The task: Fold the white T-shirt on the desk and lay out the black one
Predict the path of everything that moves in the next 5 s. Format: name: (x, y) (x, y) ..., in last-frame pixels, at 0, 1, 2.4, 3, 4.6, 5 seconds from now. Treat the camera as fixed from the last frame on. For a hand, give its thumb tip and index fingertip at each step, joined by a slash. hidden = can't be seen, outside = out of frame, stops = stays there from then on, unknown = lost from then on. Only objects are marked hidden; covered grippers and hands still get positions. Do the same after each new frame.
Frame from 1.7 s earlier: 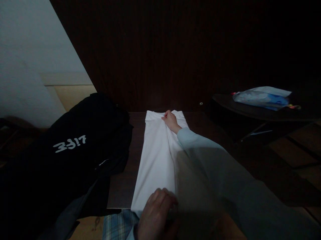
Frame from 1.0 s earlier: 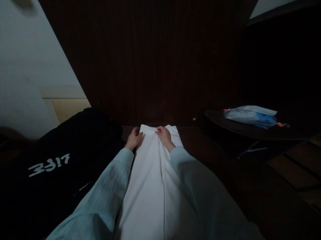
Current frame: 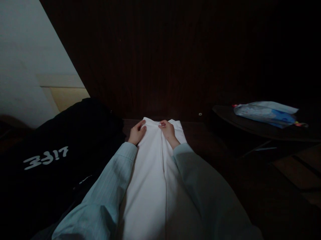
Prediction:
white T-shirt: (160, 169) (159, 171) (161, 173) (162, 177) (163, 182) (164, 187)
left hand: (145, 128)/(144, 121) (143, 132)/(144, 130) (150, 164)/(148, 151) (154, 173)/(153, 158) outside outside
right hand: (159, 126)/(159, 125) (160, 126)/(158, 125) (156, 170)/(160, 171) (172, 189)/(167, 190) outside outside

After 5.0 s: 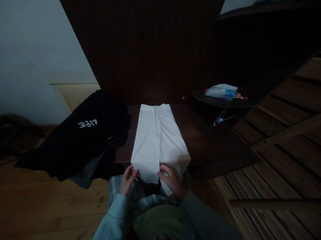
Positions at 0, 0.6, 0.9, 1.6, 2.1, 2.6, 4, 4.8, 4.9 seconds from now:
white T-shirt: (158, 138) (158, 139) (158, 138) (158, 138) (158, 138) (158, 140) (157, 138) (157, 130) (158, 131)
left hand: (137, 170)/(134, 167) (133, 166)/(134, 165) (131, 165)/(135, 164) (133, 165)/(133, 165) (143, 174)/(141, 174) (157, 162)/(159, 154) (143, 110)/(141, 110) (132, 85)/(135, 92) (136, 96)/(136, 102)
right hand: (157, 172)/(158, 173) (161, 171)/(160, 171) (159, 168)/(161, 171) (161, 166)/(162, 168) (160, 174)/(159, 175) (170, 158)/(167, 148) (166, 108)/(168, 107) (174, 92)/(173, 92) (175, 101)/(174, 100)

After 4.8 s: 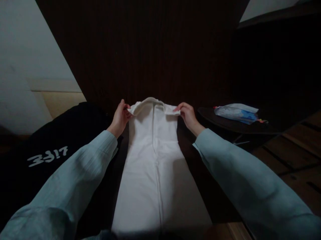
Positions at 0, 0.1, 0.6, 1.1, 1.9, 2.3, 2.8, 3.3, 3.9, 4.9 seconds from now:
white T-shirt: (156, 163) (157, 167) (158, 179) (159, 180) (156, 165) (155, 162) (153, 156) (154, 156) (154, 162) (154, 167)
left hand: (125, 101)/(129, 109) (129, 115)/(129, 122) (134, 157)/(136, 152) (135, 164)/(137, 157) (142, 137)/(139, 131) (142, 130)/(140, 125) (143, 125)/(139, 123) (141, 129)/(140, 123) outside/(155, 208) (154, 238)/(161, 216)
right hand: (179, 111)/(178, 111) (180, 122)/(179, 121) (181, 150)/(178, 144) (176, 164)/(172, 155) (166, 139)/(164, 133) (165, 133)/(163, 127) (163, 127)/(164, 125) (165, 130)/(164, 126) outside/(161, 220) (153, 179)/(156, 173)

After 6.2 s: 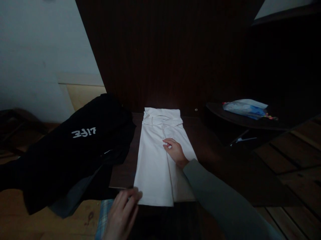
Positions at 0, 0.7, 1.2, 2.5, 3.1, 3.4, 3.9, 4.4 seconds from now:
left hand: (134, 204)/(141, 194) (146, 201)/(152, 193) (159, 191)/(165, 183) (165, 202)/(175, 197) (162, 203)/(173, 192) (166, 201)/(174, 198) (170, 203)/(174, 205) (182, 174)/(175, 155)
right hand: (164, 145)/(161, 142) (165, 145)/(164, 142) (174, 200)/(171, 186) (205, 188)/(196, 179) (181, 210)/(177, 202) (211, 207)/(204, 196) (214, 206)/(207, 194) (173, 152)/(168, 149)

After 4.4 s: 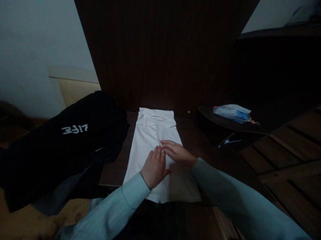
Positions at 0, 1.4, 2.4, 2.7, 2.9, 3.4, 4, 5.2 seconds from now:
left hand: (172, 173)/(166, 155) (162, 171)/(165, 162) (163, 172)/(166, 165) (161, 172)/(163, 160) (160, 172)/(164, 163) (160, 168)/(164, 168) (160, 170)/(167, 166) (132, 153)/(132, 154)
right hand: (164, 152)/(160, 149) (158, 126)/(158, 125) (158, 125)/(158, 126) (158, 124)/(158, 125) (158, 124)/(158, 125) (161, 126)/(159, 125) (154, 132)/(154, 129) (184, 149)/(183, 150)

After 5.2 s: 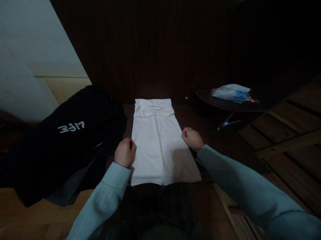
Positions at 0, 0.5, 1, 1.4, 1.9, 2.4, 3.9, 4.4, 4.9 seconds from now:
white T-shirt: (158, 137) (158, 137) (158, 139) (160, 148) (160, 139) (157, 132) (158, 150) stops
left hand: (133, 144)/(133, 145) (132, 183)/(139, 173) (125, 183)/(137, 173) (127, 204)/(137, 192) (134, 144)/(136, 145) (133, 129)/(134, 131) (126, 157)/(125, 148) (135, 137)/(136, 130) (135, 144)/(137, 137)
right hand: (183, 135)/(182, 136) (191, 180)/(180, 169) (194, 177)/(184, 170) (205, 188)/(192, 182) (190, 142)/(186, 142) (180, 126)/(178, 125) (197, 147)/(196, 143) (179, 131)/(181, 130) (180, 137)/(177, 134)

